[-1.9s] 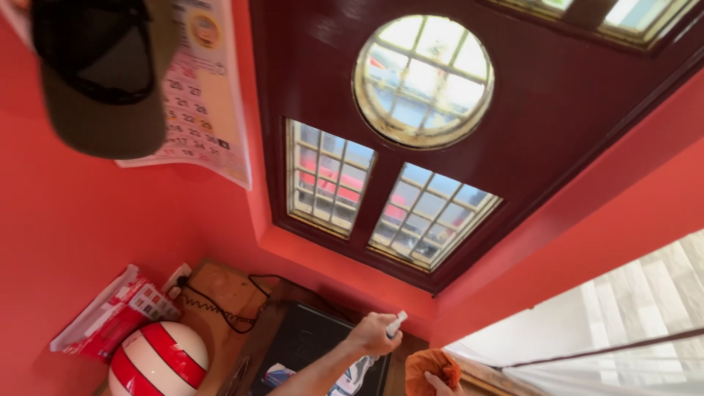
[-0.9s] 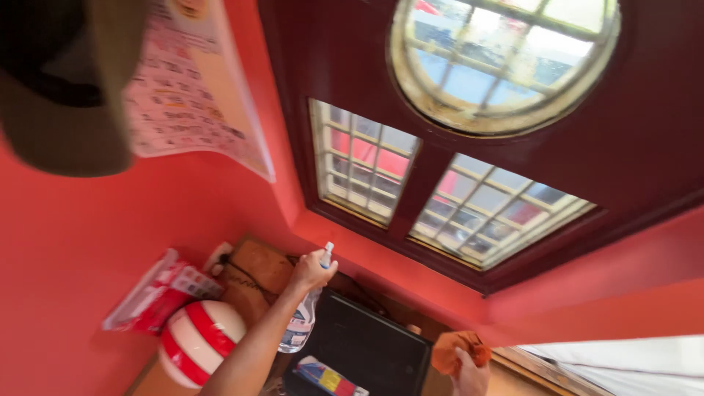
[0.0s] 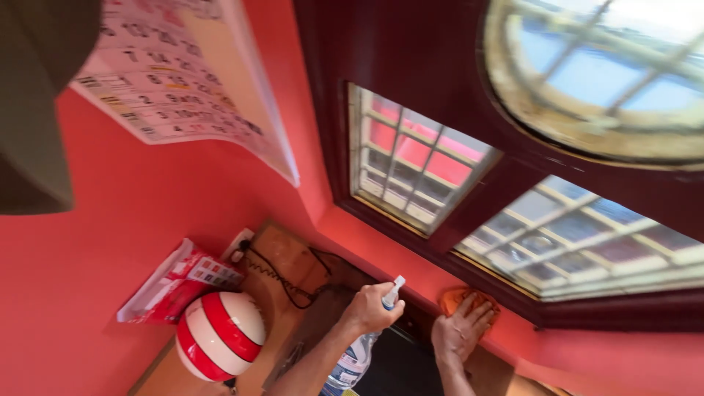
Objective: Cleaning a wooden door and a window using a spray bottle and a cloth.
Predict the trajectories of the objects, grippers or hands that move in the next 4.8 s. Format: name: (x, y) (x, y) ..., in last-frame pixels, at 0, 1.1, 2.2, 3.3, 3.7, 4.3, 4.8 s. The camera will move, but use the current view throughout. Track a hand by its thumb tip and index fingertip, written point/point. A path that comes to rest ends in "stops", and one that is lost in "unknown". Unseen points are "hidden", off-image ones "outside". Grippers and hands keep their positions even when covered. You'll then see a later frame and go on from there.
clear spray bottle: (361, 348) (266, 370) outside outside (431, 389) (388, 371) (314, 284)
orange cloth: (462, 303) (331, 268) outside outside (578, 344) (517, 324) (422, 289)
left hand: (402, 302)/(391, 299) (291, 304)/(285, 310) (512, 393)/(501, 380) (516, 382)/(500, 376) (491, 366)/(477, 360) (430, 322)/(422, 323) (335, 191)/(308, 197)
right hand: (448, 314)/(475, 293) (355, 262)/(341, 259) outside (697, 376)/outside (560, 363)/(573, 332) (512, 330)/(504, 324) (437, 281)/(422, 269)

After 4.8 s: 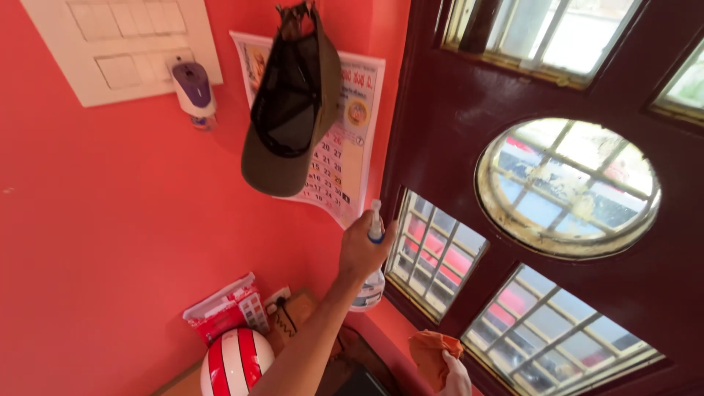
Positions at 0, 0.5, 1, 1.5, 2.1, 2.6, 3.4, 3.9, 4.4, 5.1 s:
clear spray bottle: (371, 275) (361, 306) (350, 327) (346, 318) (333, 326) (350, 309) (337, 322) (332, 333) (356, 332) (350, 336)
orange cloth: (435, 354) (437, 286) (407, 153) (387, 239) (384, 284) (442, 223) (413, 232) (418, 273) (449, 233) (441, 294)
left hand: (395, 225)/(380, 226) (379, 253)/(368, 259) (371, 287)/(362, 292) (364, 286)/(357, 288) (354, 291)/(347, 294) (374, 273)/(366, 276) (361, 287)/(354, 289) (355, 296)/(349, 297) (381, 292)/(375, 289) (374, 300)/(369, 299)
right hand: (448, 349)/(438, 337) (451, 285)/(446, 274) (399, 174)/(399, 169) (378, 242)/(387, 227) (391, 284)/(388, 279) (437, 235)/(445, 209) (404, 244)/(404, 223) (421, 289)/(412, 262) (462, 244)/(454, 221) (435, 310)/(437, 286)

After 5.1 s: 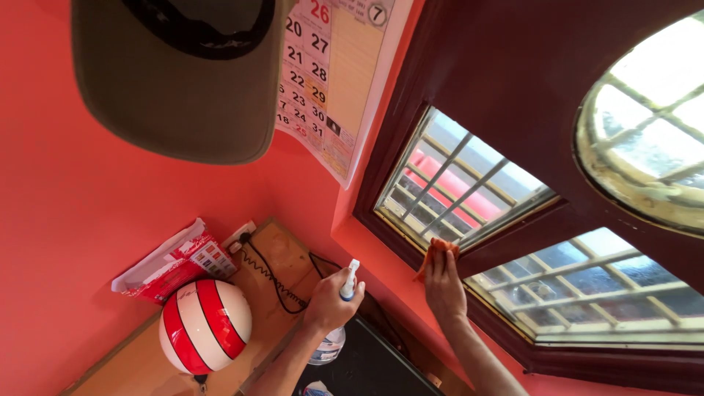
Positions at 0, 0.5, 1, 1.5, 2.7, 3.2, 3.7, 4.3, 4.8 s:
clear spray bottle: (332, 332) (321, 324) (320, 313) (306, 321) outside (394, 363) (384, 319) (376, 343) outside
orange cloth: (437, 257) (428, 240) (404, 176) (391, 229) outside (532, 242) (464, 270) (453, 309) outside
left hand: (362, 282)/(355, 281) (349, 273)/(342, 268) (346, 270)/(341, 251) (330, 275)/(322, 275) (474, 364)/(458, 360) (445, 309)/(436, 295) (421, 274)/(410, 272) (419, 297)/(408, 294) (474, 374)/(460, 365)
right hand: (428, 276)/(431, 248) (433, 256)/(425, 231) (401, 192)/(403, 165) (391, 245)/(389, 222) (669, 351)/(679, 337) (517, 268)/(518, 236) (457, 292)/(453, 262) (450, 321)/(443, 304) outside/(524, 386)

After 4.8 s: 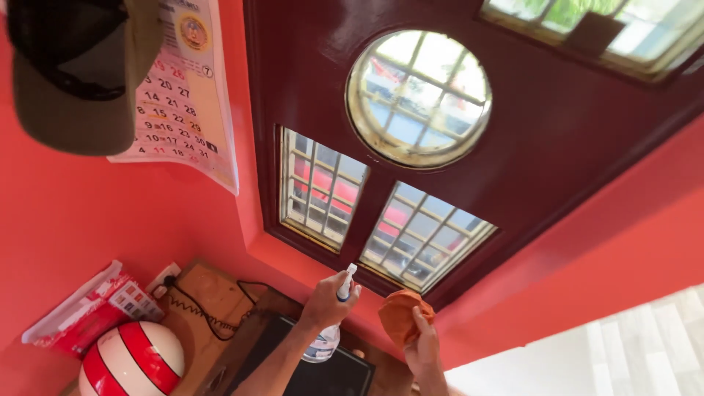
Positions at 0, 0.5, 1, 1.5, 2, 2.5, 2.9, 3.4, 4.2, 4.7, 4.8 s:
clear spray bottle: (328, 330) (343, 329) (319, 280) (291, 261) (330, 261) (320, 256) (311, 258) (319, 270) (329, 273) (319, 264) (317, 265)
orange cloth: (404, 315) (478, 278) (462, 231) (392, 202) (449, 233) (412, 226) (383, 232) (374, 258) (426, 234) (455, 212) (433, 208)
left hand: (356, 286)/(349, 285) (378, 278)/(364, 279) (356, 238)/(344, 238) (326, 222)/(317, 222) (363, 227)/(358, 222) (350, 223)/(344, 219) (335, 229)/(326, 230) (340, 245)/(334, 248) (354, 246)/(344, 248) (342, 237)/(333, 240) (340, 238)/(330, 241)
right hand: (418, 311)/(412, 301) (477, 279)/(484, 273) (436, 227)/(445, 218) (374, 212)/(382, 196) (447, 256)/(448, 230) (393, 239)/(407, 221) (373, 247)/(376, 229) (370, 279)/(370, 260) (434, 241)/(438, 233) (431, 204)/(438, 197) (414, 212)/(420, 201)

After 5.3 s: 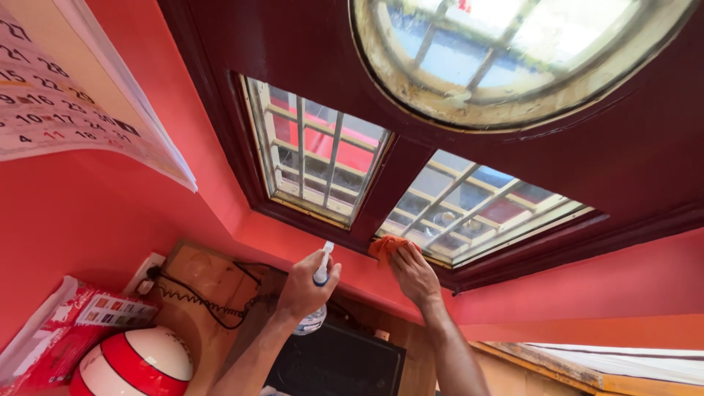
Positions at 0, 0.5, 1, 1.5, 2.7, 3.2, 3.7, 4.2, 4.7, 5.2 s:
clear spray bottle: (312, 306) (341, 301) (368, 312) (333, 302) (295, 327) (357, 389) outside outside outside outside
orange cloth: (388, 249) (460, 231) (491, 235) (442, 261) (407, 271) (500, 310) outside (696, 309) (608, 326) outside
left hand: (337, 263)/(327, 268) (373, 258)/(366, 255) (404, 269)/(390, 268) (361, 263)/(350, 267) (324, 272)/(313, 274) (415, 323)/(395, 318) outside (356, 319)/(323, 288) (265, 339)/(246, 345) outside
right hand: (397, 268)/(392, 255) (481, 255)/(475, 236) (494, 246)/(501, 237) (445, 274)/(450, 266) (428, 268)/(411, 254) (525, 304)/(519, 272) outside outside (634, 332)/(683, 288) outside

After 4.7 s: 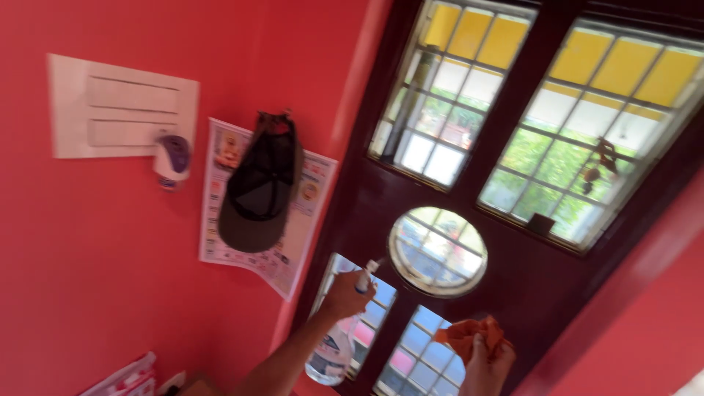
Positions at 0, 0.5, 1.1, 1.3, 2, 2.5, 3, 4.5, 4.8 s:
clear spray bottle: (339, 335) (452, 362) (410, 313) (396, 323) (381, 306) (347, 301) (354, 303) (389, 341) (409, 377)
orange cloth: (473, 338) (567, 357) (526, 288) (483, 325) (486, 244) (425, 237) (456, 273) (470, 323) (484, 342)
left hand: (378, 283)/(370, 289) (511, 314)/(495, 315) (453, 272)/(440, 278) (439, 281)/(429, 285) (418, 261)/(407, 266) (383, 256)/(372, 260) (389, 259)/(381, 263) (436, 295)/(420, 299) (467, 325)/(448, 327)
right hand: (478, 336)/(492, 325) (540, 349)/(566, 336) (500, 296)/(507, 288) (471, 340)/(471, 334) (472, 255)/(472, 248) (412, 255)/(410, 245) (449, 292)/(444, 282) (488, 308)/(480, 298) (521, 318)/(510, 303)

